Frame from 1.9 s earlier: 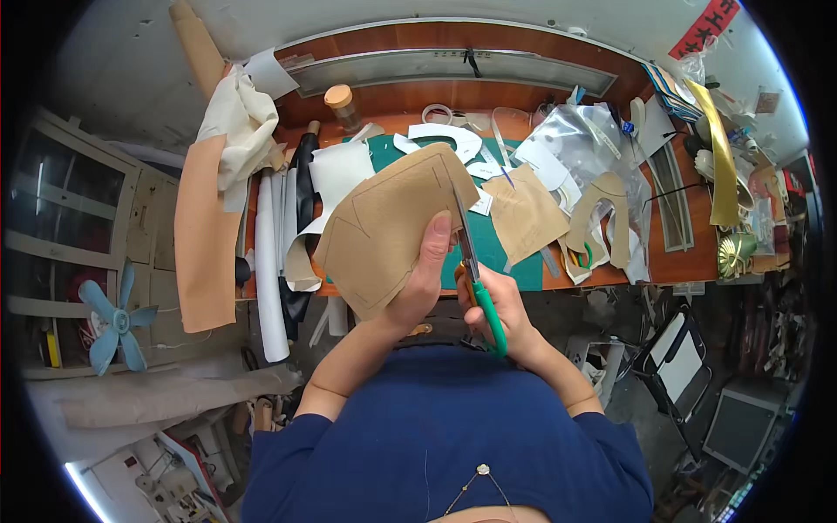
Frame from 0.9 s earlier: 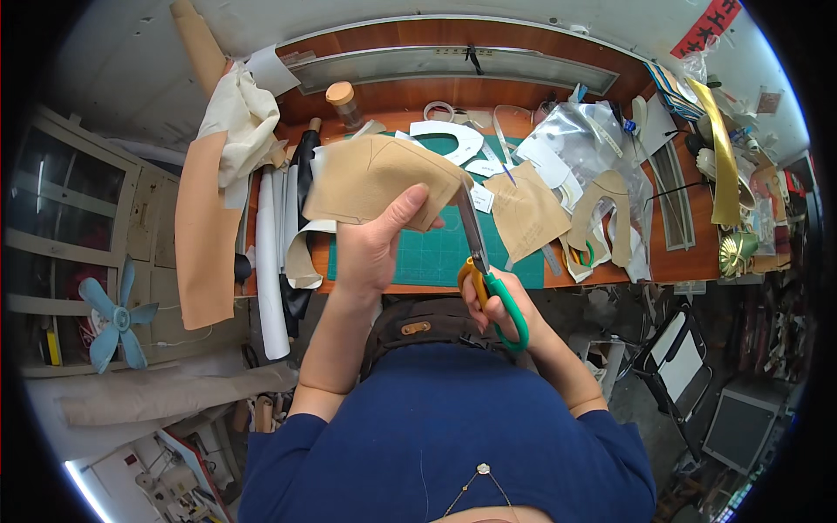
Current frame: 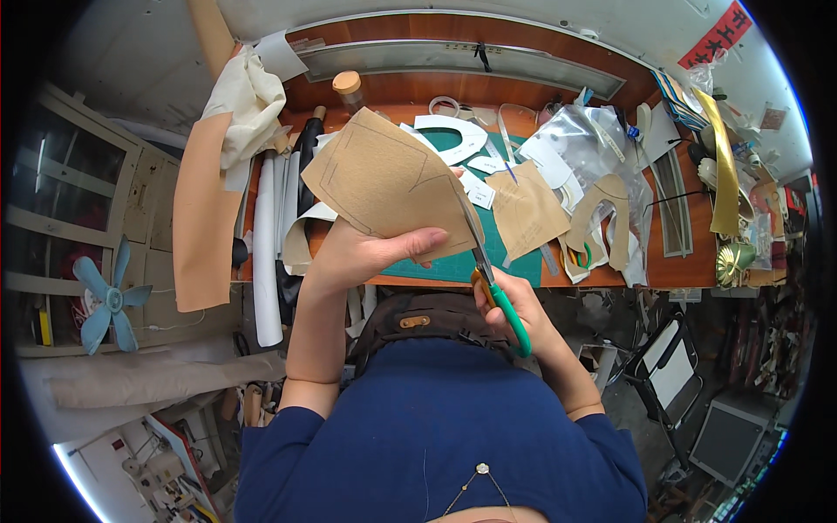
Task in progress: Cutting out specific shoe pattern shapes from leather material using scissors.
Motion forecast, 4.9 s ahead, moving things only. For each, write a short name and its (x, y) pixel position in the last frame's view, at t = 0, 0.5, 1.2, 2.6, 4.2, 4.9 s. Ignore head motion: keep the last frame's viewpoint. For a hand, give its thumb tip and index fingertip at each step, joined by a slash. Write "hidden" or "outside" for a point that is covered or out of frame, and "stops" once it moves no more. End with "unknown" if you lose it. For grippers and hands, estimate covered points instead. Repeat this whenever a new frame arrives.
small tan leather piece: (388, 183) (394, 195) (420, 200) (450, 279) (393, 219) (383, 188)
green and yellow scissors: (485, 272) (486, 275) (487, 272) (552, 222) (479, 268) (474, 272)
left hand: (449, 242)/(441, 178) (452, 261)/(447, 171) (441, 227)/(426, 191) (444, 316)/(469, 273) (451, 237)/(450, 215) (418, 213)/(408, 191)
right hand: (479, 319)/(492, 308) (488, 319)/(485, 308) (483, 316)/(488, 303) (491, 258)/(509, 238) (470, 305)/(478, 299) (476, 312)/(481, 310)

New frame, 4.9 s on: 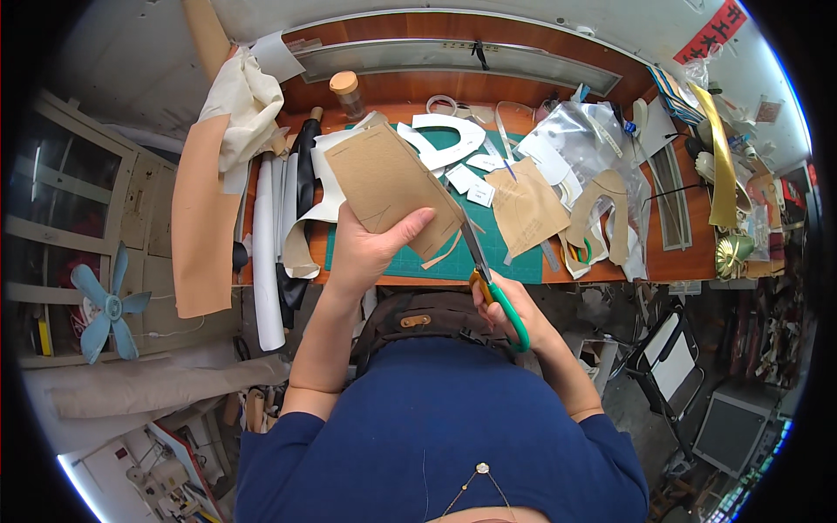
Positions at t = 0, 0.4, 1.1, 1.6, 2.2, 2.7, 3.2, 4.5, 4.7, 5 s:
small tan leather piece: (390, 187) (394, 194) (402, 207) (417, 214) (431, 230) (420, 228) (429, 232) (437, 252) stops
green and yellow scissors: (481, 269) (481, 277) (481, 277) (483, 273) (491, 306) (492, 278) (489, 281) (492, 270) (488, 278) (488, 279)
left hand: (425, 212)/(415, 189) (427, 223)/(415, 196) (442, 246)/(428, 190) (441, 242)/(427, 194) (458, 236)/(450, 220) (436, 221)/(432, 193) (439, 224)/(425, 192) (452, 244)/(437, 184) (458, 246)/(442, 186) (457, 247)/(444, 188)
right hand: (485, 309)/(488, 307) (478, 316)/(490, 308) (475, 318)/(490, 312) (482, 314)/(495, 314) (492, 312)/(482, 318) (496, 318)/(508, 317) (479, 320)/(494, 317) (492, 307)/(465, 282) (479, 309)/(458, 281) (479, 312)/(463, 291)

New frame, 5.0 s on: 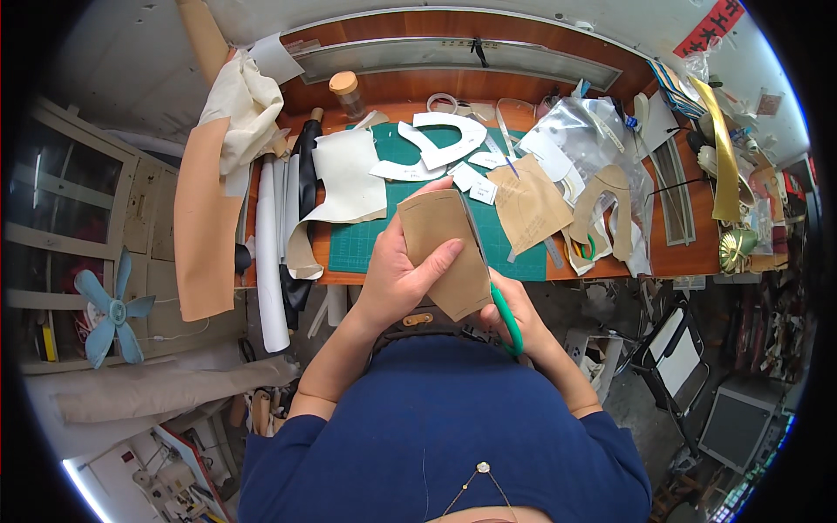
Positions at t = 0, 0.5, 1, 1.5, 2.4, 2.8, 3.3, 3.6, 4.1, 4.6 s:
small tan leather piece: (445, 252) (446, 252) (445, 254) (449, 260) (453, 219) (448, 205) (454, 213) (455, 217) (454, 221) (445, 209)
green and yellow scissors: (490, 277) (492, 277) (498, 267) (490, 277) (553, 233) (491, 280) (496, 280) (497, 282) (498, 283) (498, 289)
left hand: (459, 246)/(445, 186) (459, 247)/(447, 188) (460, 249)/(448, 188) (464, 258)/(455, 196) (453, 243)/(457, 220) (450, 232)/(450, 202) (459, 239)/(453, 212) (462, 243)/(445, 209) (460, 255)/(450, 212) (442, 230)/(444, 204)
right hand: (482, 311)/(466, 290) (479, 311)/(472, 295) (483, 303)/(474, 294) (489, 310)/(461, 281) (537, 269)/(509, 247) (489, 319)/(480, 298) (498, 326)/(496, 311) (502, 332)/(510, 313) (500, 334)/(515, 314) (503, 335)/(507, 312)

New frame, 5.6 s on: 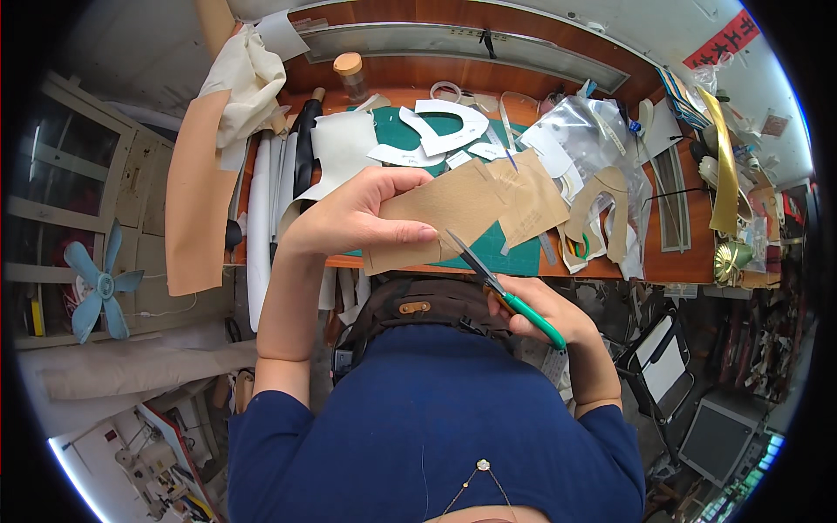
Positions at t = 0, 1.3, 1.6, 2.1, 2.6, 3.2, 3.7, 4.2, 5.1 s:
small tan leather piece: (437, 213) (439, 210) (438, 207) (435, 201) (436, 201) (416, 175) (357, 258) (404, 317) (374, 215)
green and yellow scissors: (497, 285) (496, 280) (496, 277) (491, 272) (491, 272) (495, 247) (470, 229) (473, 219) (473, 219)
blue pen: (511, 160) (511, 160) (511, 160) (511, 160) (511, 160) (511, 160) (511, 160) (510, 150) (472, 215)
left hand: (439, 240)/(447, 211) (439, 237)/(448, 202) (438, 235)/(447, 200) (436, 228)/(443, 195) (436, 228)/(444, 191) (408, 183)/(415, 171) (374, 261)/(365, 245) (410, 306)/(406, 303) (416, 272)/(413, 273)
right hand: (502, 329)/(503, 312) (505, 326)/(506, 302) (501, 321)/(510, 303) (491, 319)/(509, 301) (490, 320)/(508, 301) (487, 275)/(503, 270) (469, 245)/(474, 239) (510, 161)/(517, 163) (478, 228)/(477, 219)

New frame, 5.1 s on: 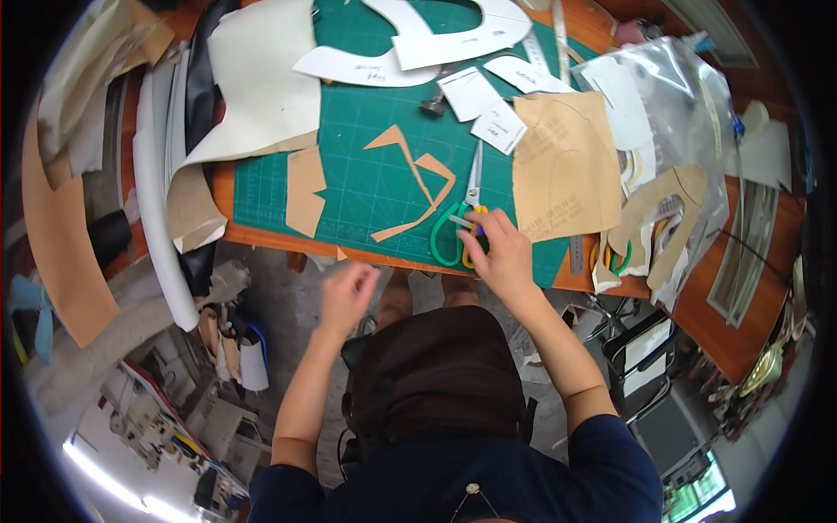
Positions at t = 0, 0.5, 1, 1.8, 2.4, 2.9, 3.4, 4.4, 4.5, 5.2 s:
green and yellow scissors: (469, 209) (469, 209) (469, 209) (469, 209) (469, 209) (469, 209) (459, 198) (470, 300) stops
large tan sheet with U-shaped outline: (565, 165) (565, 165) (565, 165) (565, 165) (605, 128) (413, 280) (395, 250) (414, 235) (416, 236) (426, 248)
blue pen: (464, 222) (408, 337) (500, 323) (578, 307) (668, 155) (457, 324) (506, 180) hidden hidden hidden
thin tan leather scraps: (417, 180) (413, 331) hidden hidden hidden hidden hidden hidden hidden hidden
left hand: (369, 271)/(365, 271) (395, 327)/(390, 313) (383, 302)/(382, 287) (360, 221)/(357, 208) (428, 293)/(428, 283) (392, 305)/(410, 262) (415, 282)/(412, 264) (456, 273)/(457, 262) (456, 273)/(457, 262) (460, 282)/(461, 271)
right hand: (471, 228)/(474, 212) (433, 342)/(425, 328) (494, 319)/(497, 304) (574, 311)/(573, 316) (644, 156)/(652, 144) (461, 311)/(454, 307) (459, 222)/(476, 212) (465, 320)/(458, 299) (462, 320)/(457, 299) (459, 322)/(455, 302)

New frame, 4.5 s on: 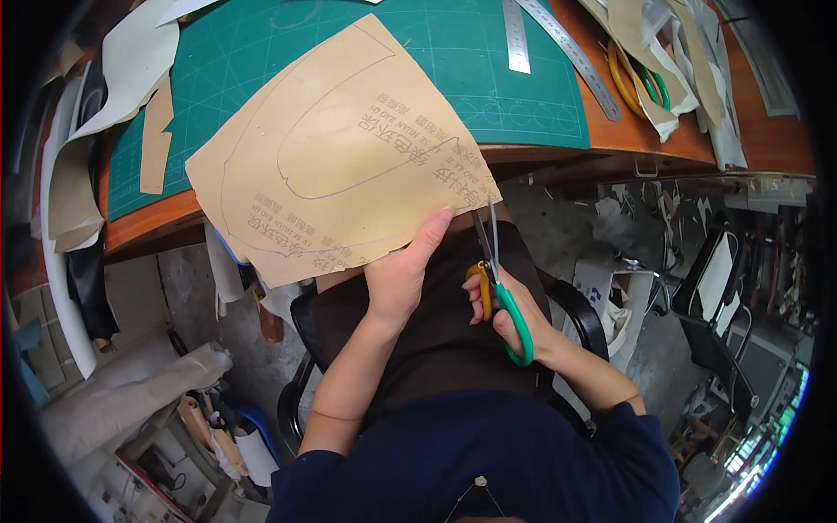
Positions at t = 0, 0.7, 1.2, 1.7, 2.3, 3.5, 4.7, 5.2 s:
green and yellow scissors: (493, 272) (486, 268) (485, 265) (487, 260) (494, 261) (484, 289) stops
large tan sheet with U-shaped outline: (340, 160) (359, 165) (355, 162) (357, 166) (359, 169) (376, 143) (390, 152) (398, 155)
left hand: (444, 213)/(438, 194) (457, 222)/(451, 202) (453, 218)/(447, 196) (450, 226)/(447, 207) (461, 241)/(457, 219) (401, 243)/(414, 228) (424, 258)/(427, 236) (438, 265)/(442, 255)
right hand: (492, 311)/(473, 286) (486, 313)/(470, 292) (475, 305)/(480, 295) (476, 302)/(482, 299) (483, 299)/(486, 299) (498, 332)/(493, 320) (479, 336)/(499, 316) (479, 331)/(501, 315)

